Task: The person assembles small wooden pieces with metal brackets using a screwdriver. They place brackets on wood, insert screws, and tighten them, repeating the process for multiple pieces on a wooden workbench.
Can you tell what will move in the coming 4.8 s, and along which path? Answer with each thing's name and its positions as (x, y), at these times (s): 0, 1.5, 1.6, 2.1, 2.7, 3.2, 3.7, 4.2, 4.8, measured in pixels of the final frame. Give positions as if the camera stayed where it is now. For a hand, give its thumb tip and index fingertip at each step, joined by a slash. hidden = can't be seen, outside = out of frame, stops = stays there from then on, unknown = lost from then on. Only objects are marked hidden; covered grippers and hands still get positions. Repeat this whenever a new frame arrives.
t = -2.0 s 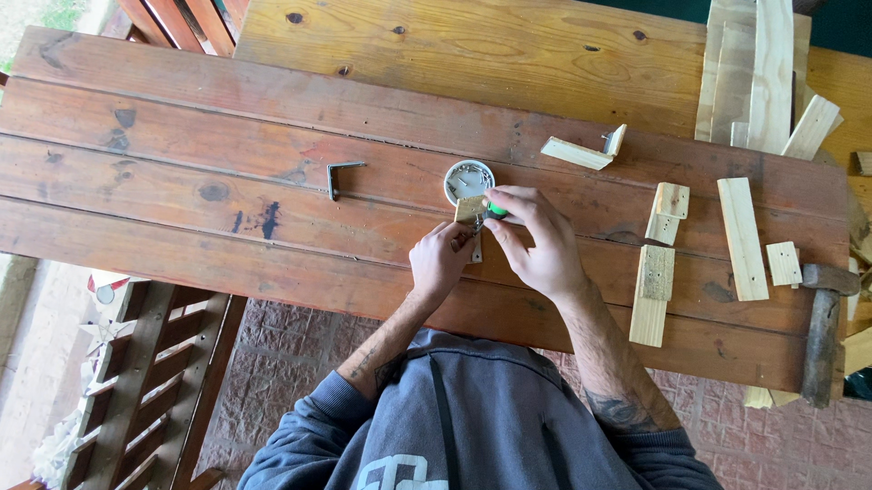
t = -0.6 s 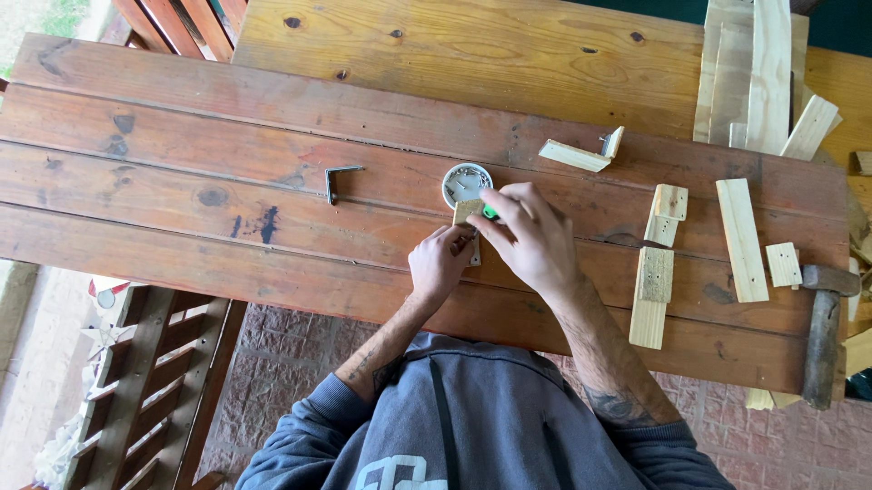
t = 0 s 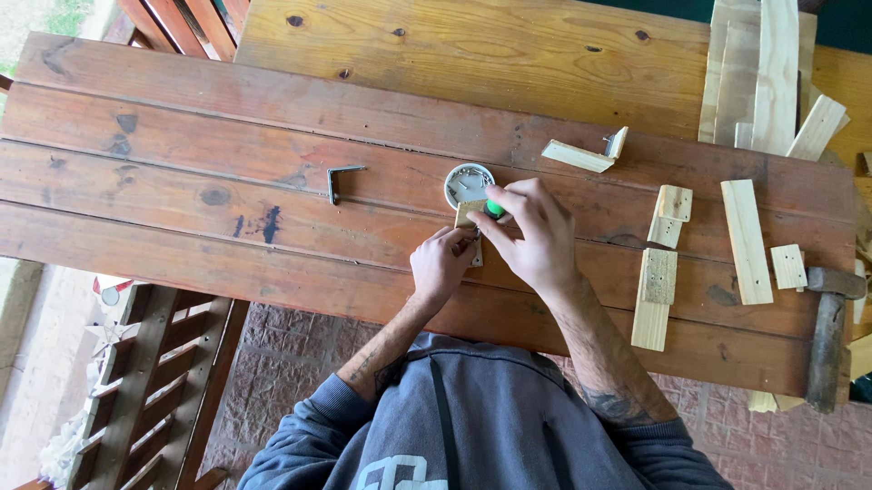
right hand: (475, 211)/(487, 185) (491, 230)/(501, 214) (491, 232)/(493, 217) (484, 230)/(496, 219) (498, 231)/(506, 216) (488, 231)/(490, 214) (491, 216)/(503, 195) (494, 218)/(497, 197) (490, 215)/(506, 200)

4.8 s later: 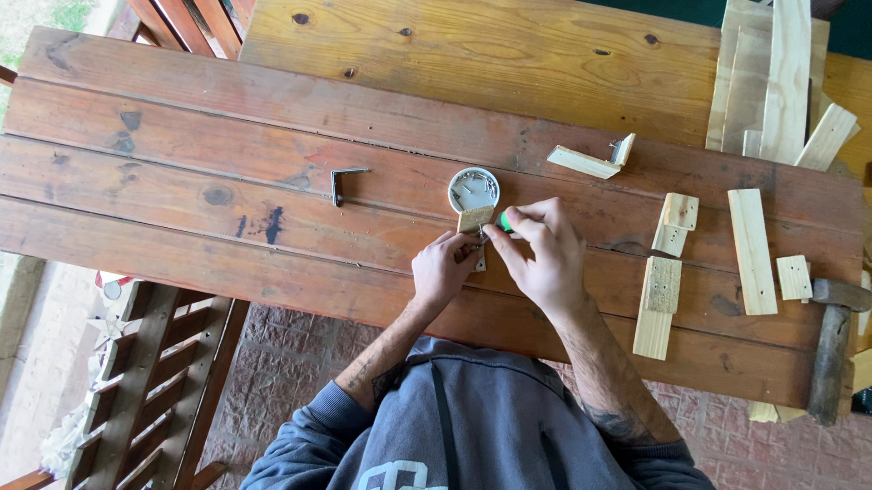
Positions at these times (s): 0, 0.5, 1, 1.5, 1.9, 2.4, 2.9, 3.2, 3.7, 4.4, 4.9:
green and black screwdriver: (500, 225) (504, 231) (510, 229) (500, 222) (520, 221) (493, 221) (503, 216) (507, 220) (505, 221) (506, 227) (512, 228)
left hand: (476, 254)/(478, 243) (478, 255)/(473, 246) (478, 254)/(476, 243) (478, 254)/(476, 244) (476, 255)/(476, 244) (476, 256)/(473, 243) (477, 255)/(474, 243) (476, 256)/(476, 244) (477, 256)/(475, 245) (476, 256)/(475, 243) (470, 280)/(470, 246)
right hand: (493, 224)/(509, 210) (513, 237)/(518, 219) (499, 231)/(530, 214) (502, 224)/(506, 208) (513, 221)/(534, 207) (500, 225)/(500, 208) (496, 214)/(518, 207) (518, 218)/(523, 193) (506, 218)/(512, 204) (494, 222)/(518, 217) (500, 224)/(522, 218)

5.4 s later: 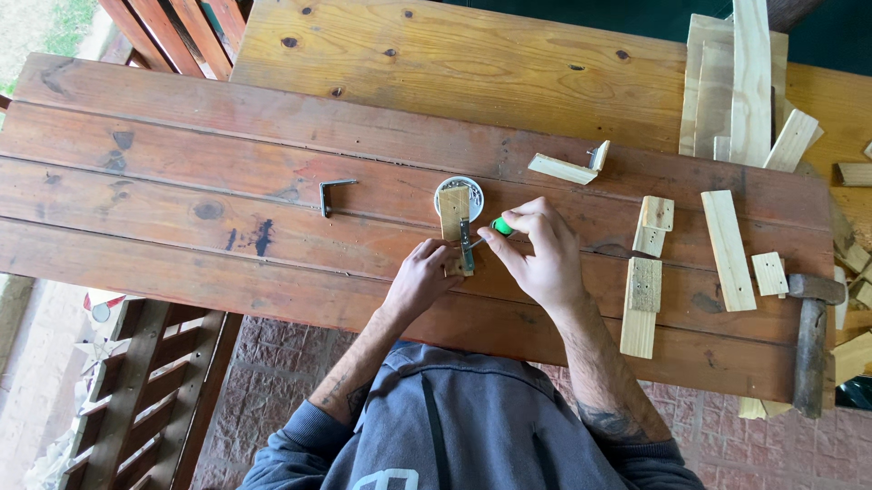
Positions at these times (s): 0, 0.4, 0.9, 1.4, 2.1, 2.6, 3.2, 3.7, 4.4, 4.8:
green and black screwdriver: (495, 230) (472, 215) (445, 183) (448, 183) (490, 216) (459, 184) (461, 221) (453, 213) (440, 201) (426, 188)
L-shaped wooden piece with metal bracket: (455, 233) (457, 232) (455, 233) (464, 249) (458, 235) (460, 239) stops
left hand: (458, 280)/(459, 255) (458, 281)/(454, 257) (461, 272)/(457, 251) (468, 271)/(458, 252) (477, 279)/(459, 255) (469, 275)/(463, 263) stops
right hand: (484, 229)/(503, 219) (486, 225)/(506, 216) (478, 227)/(498, 217) (484, 233)/(485, 221) (480, 240)/(491, 226) (478, 237)/(484, 221) (490, 226)/(493, 198) (493, 229)/(481, 199) stops

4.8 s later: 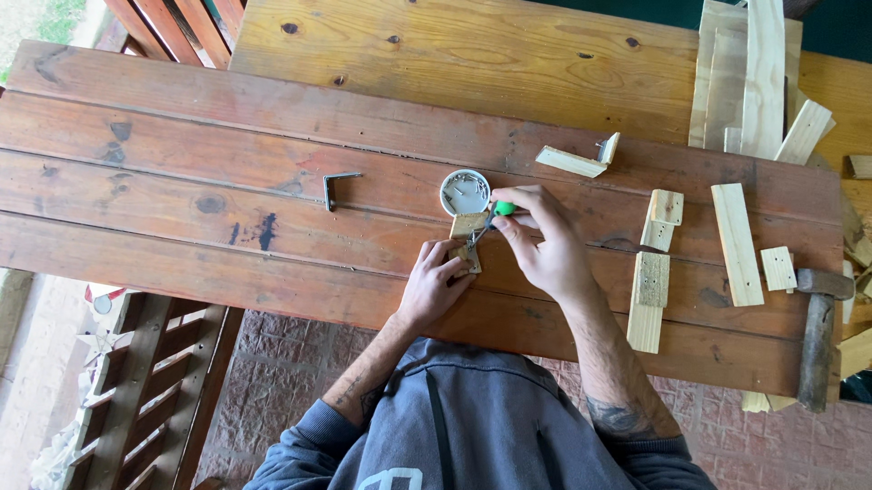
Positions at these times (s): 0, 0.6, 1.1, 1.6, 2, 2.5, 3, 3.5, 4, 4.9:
green and black screwdriver: (492, 218) (528, 269) (572, 234) (541, 220) (534, 223) (524, 225) (524, 225) (524, 225) (524, 225) (558, 245)
right hand: (496, 215)/(495, 191) (556, 228)/(574, 198) (572, 268)/(591, 266) (535, 253)/(538, 249) (481, 193)/(481, 194) (471, 194)/(476, 198) (499, 263)/(496, 256) (488, 263)/(484, 260) (488, 263)/(489, 261) (548, 279)/(559, 246)

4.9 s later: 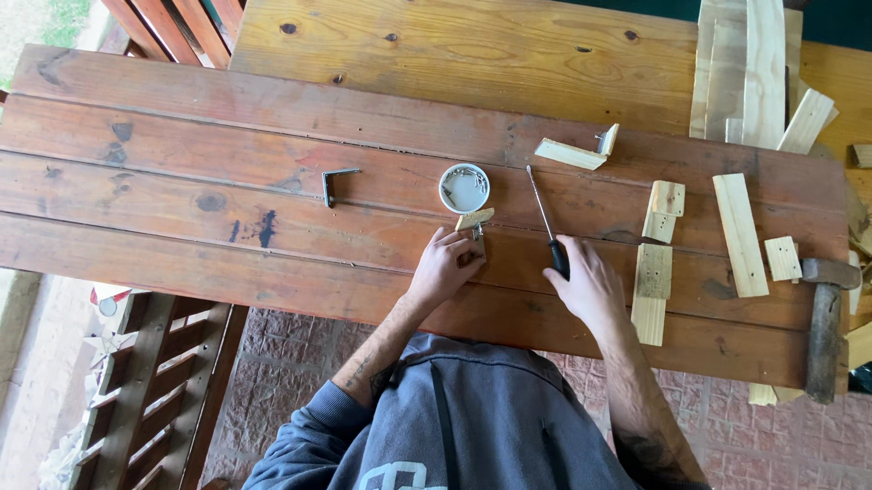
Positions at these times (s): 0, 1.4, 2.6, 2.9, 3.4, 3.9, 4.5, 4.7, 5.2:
green and black screwdriver: (549, 230) (494, 255) hidden hidden hidden (483, 177) hidden hidden hidden
right hand: (547, 272)/(558, 238) (532, 255)/(555, 232) (516, 257)/(528, 239) (509, 267)/(513, 252) (521, 263)/(542, 245) (528, 265)/(559, 259) (517, 271)/(524, 265) (522, 262)/(535, 254) (525, 261)/(543, 257)

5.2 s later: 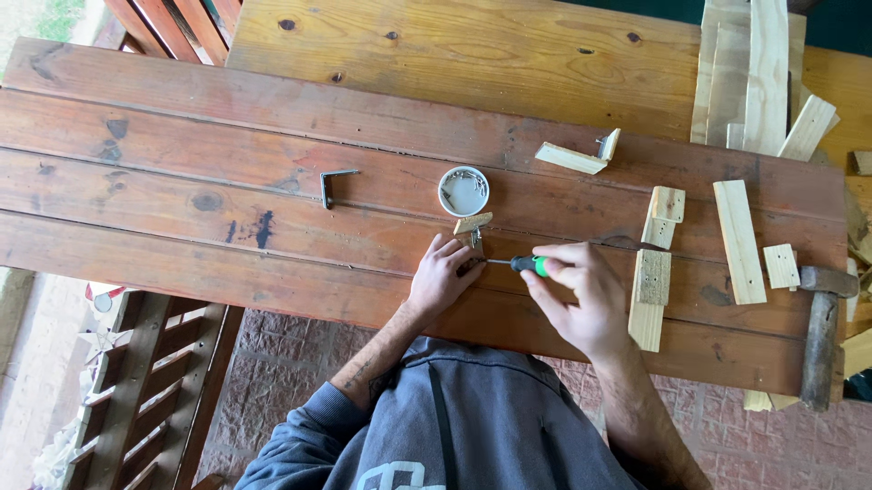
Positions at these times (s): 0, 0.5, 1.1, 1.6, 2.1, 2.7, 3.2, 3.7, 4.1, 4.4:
left hand: (482, 266)/(480, 257) (482, 266)/(481, 256) (484, 266)/(481, 255) (485, 266)/(480, 254) (470, 272)/(468, 242) (474, 268)/(471, 254) (476, 268)/(482, 252) (476, 268)/(481, 254) stops
right hand: (523, 269)/(541, 266) (527, 270)/(535, 254) (525, 260)/(538, 245) (516, 264)/(536, 253) (518, 263)/(539, 251) (517, 264)/(529, 247) (518, 264)/(528, 246) (513, 262)/(519, 243) (527, 256)/(552, 241) (520, 263)/(525, 249)

